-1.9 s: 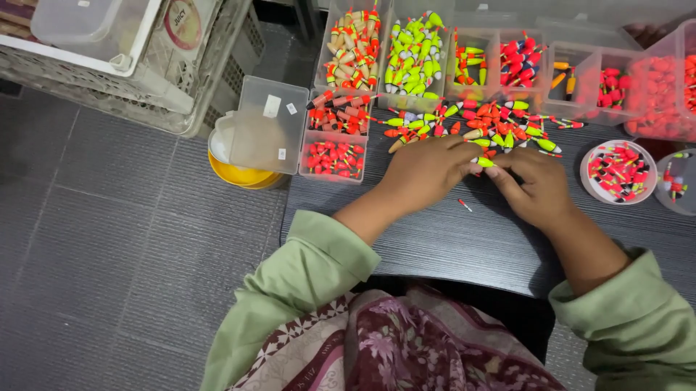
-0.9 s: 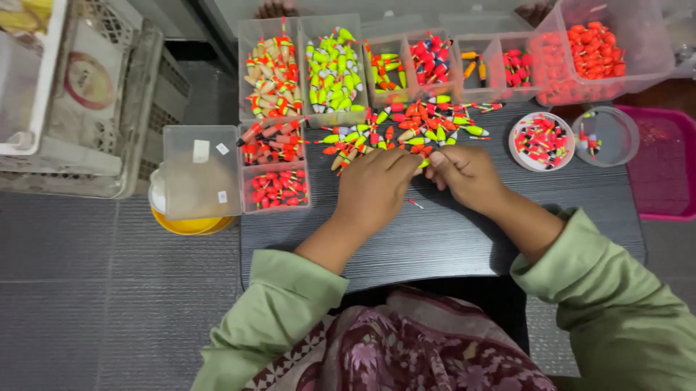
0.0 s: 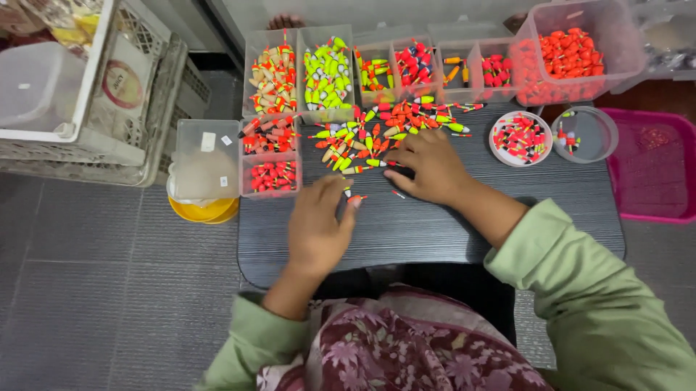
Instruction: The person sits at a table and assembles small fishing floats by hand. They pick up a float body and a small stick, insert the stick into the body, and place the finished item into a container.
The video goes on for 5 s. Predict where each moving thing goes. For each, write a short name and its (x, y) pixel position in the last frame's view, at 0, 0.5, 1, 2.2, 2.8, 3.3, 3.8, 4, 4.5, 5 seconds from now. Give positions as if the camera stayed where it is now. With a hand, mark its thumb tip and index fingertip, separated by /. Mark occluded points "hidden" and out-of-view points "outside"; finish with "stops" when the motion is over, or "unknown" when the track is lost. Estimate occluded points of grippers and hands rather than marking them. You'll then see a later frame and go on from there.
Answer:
orange float: (356, 200) (356, 200) (356, 200) (387, 171) stops
left hand: (356, 199)/(351, 180) (364, 212)/(339, 180) (348, 203)/(336, 189) (387, 179)/(386, 169) (393, 171)/(394, 161) (391, 172)/(392, 165) (390, 169)/(392, 162) (375, 158)/(385, 172) (383, 160)/(389, 160) (379, 162)/(388, 169)
right hand: (387, 172)/(388, 158) (390, 162)/(390, 155) (438, 220)/(449, 205) (394, 170)/(394, 164) (402, 165)/(397, 166) (404, 168)/(397, 171) (403, 167)/(397, 171) (399, 167)/(393, 170) stops

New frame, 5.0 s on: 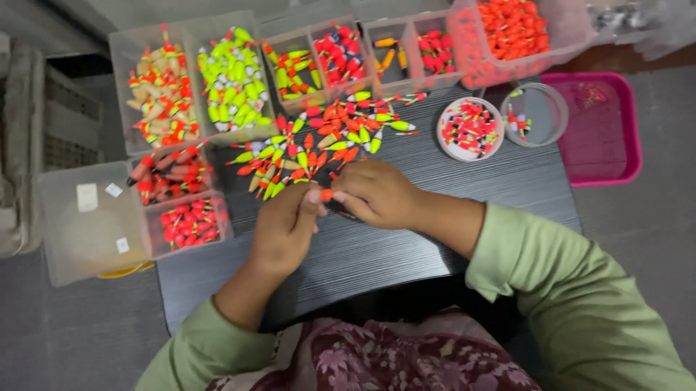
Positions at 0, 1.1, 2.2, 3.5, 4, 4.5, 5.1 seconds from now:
left hand: (311, 191)/(325, 194) (328, 189)/(327, 189) (321, 194)/(327, 195) (313, 189)/(315, 174) (310, 188)/(315, 174) (315, 191)/(323, 185) (313, 191)/(320, 186)
right hand: (337, 195)/(329, 192) (339, 193)/(328, 191) (341, 194)/(337, 193) (514, 24)/(537, 18) (351, 167)/(348, 151) (336, 185)/(327, 176) (329, 192)/(328, 176)

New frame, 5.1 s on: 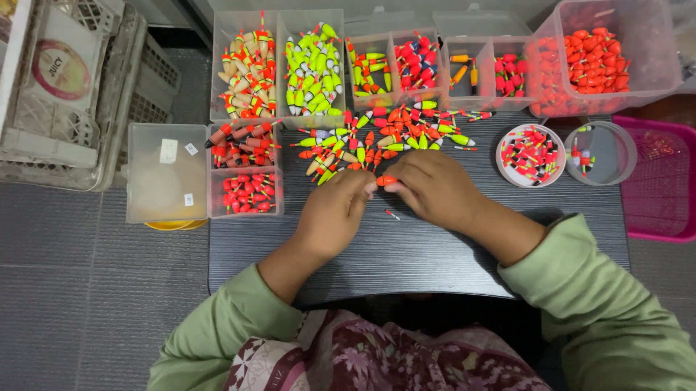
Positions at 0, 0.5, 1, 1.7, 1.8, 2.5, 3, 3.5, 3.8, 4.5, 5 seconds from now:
yellow float with white end: (462, 140) (462, 140) (462, 140) (462, 140) (462, 140) (462, 140) (462, 140) (462, 140) (462, 140) (462, 140) (422, 164)
left hand: (370, 184)/(376, 181) (372, 182)/(377, 182) (373, 185)/(377, 184) (370, 183)/(375, 183) (372, 183)/(375, 183) (374, 186)/(377, 186) (373, 185)/(377, 185) (372, 183)/(374, 183) (374, 185)/(380, 191) (371, 179)/(377, 175) (382, 194)/(382, 168)
right hand: (385, 188)/(386, 173) (385, 186)/(385, 173) (386, 184)/(384, 172) (384, 189)/(382, 168) (387, 185)/(384, 171) (387, 188)/(386, 177) (385, 189)/(383, 173) (385, 191)/(382, 165) (389, 188)/(386, 174) (562, 91)/(587, 65) (433, 171)/(427, 156)

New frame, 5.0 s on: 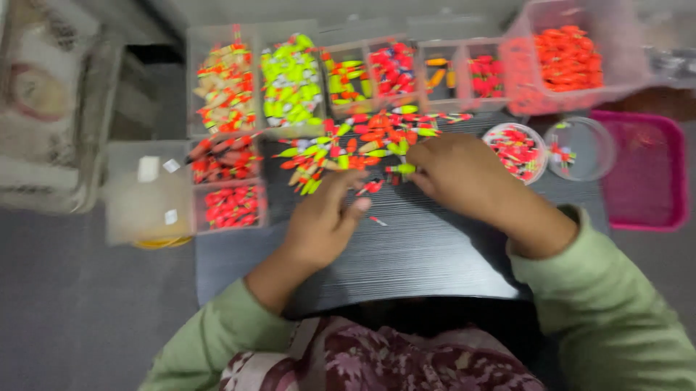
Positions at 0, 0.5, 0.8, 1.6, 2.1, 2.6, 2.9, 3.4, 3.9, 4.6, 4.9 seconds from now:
yellow float with white end: (405, 169) (370, 192) (365, 194) (366, 190) (367, 192) (366, 192) (366, 191) (366, 192) (367, 192) (364, 188) (368, 192)
left hand: (365, 201)/(363, 176) (356, 197)/(355, 191) (353, 192)/(350, 192) (348, 192)/(353, 190) (351, 192)/(354, 191) (350, 190)/(356, 192) (348, 189)/(353, 190) (350, 190)/(353, 192) (353, 191)/(355, 194) (346, 187)/(350, 192) (353, 190)/(354, 195)
right hand: (416, 176)/(409, 161) (370, 200)/(368, 186) (370, 194)/(368, 193) (368, 196)/(368, 183) stops

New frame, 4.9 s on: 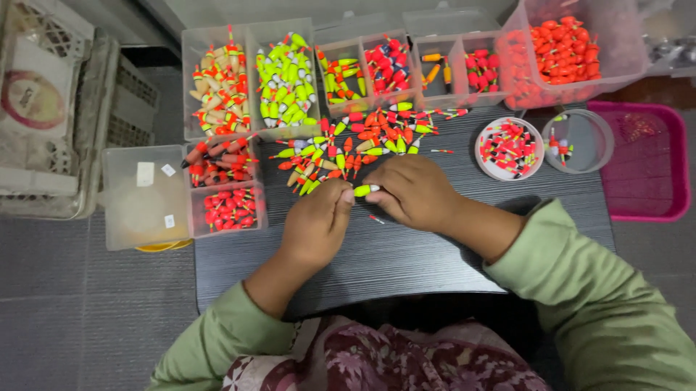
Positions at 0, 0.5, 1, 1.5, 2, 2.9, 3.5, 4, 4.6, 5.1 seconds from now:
yellow float with white end: hidden hidden hidden (377, 156) (370, 173) (368, 175) (370, 172) (371, 176) stops
left hand: (349, 189)/(351, 194) (333, 177)/(346, 192) (282, 132)/(289, 114) (367, 170)/(367, 151) (371, 179)/(366, 171) (371, 180)/(367, 165) (368, 176)/(363, 160) (367, 177)/(367, 160) (361, 172)/(365, 168) (366, 185)/(359, 173)
right hand: (365, 197)/(364, 180) (371, 190)/(366, 172) (439, 128)/(444, 115) (389, 160)/(390, 152) (385, 166)/(382, 174) (385, 171)/(383, 175) (385, 171)/(383, 174) (382, 177)/(380, 173) (385, 181)/(381, 174) (385, 182)/(379, 175)

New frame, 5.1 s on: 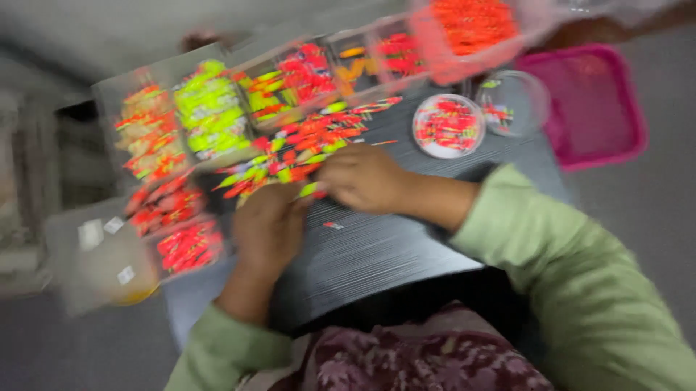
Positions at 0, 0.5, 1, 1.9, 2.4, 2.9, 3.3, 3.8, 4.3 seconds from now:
tan wooden float with orange end: hidden hidden hidden (263, 220) (273, 218) (297, 202) (300, 195) stops
left hand: (311, 198)/(301, 188) (304, 197)/(304, 182) (304, 200)/(305, 181) (254, 192)/(250, 175) (270, 222)/(267, 213) (297, 208)/(295, 196) (297, 197)/(300, 187) stops
right hand: (323, 193)/(319, 186) (326, 182)/(329, 185) (325, 181)/(329, 184) (313, 176)/(311, 170) (314, 185)/(310, 176) (313, 201)/(319, 194) (317, 192)/(318, 190) stops

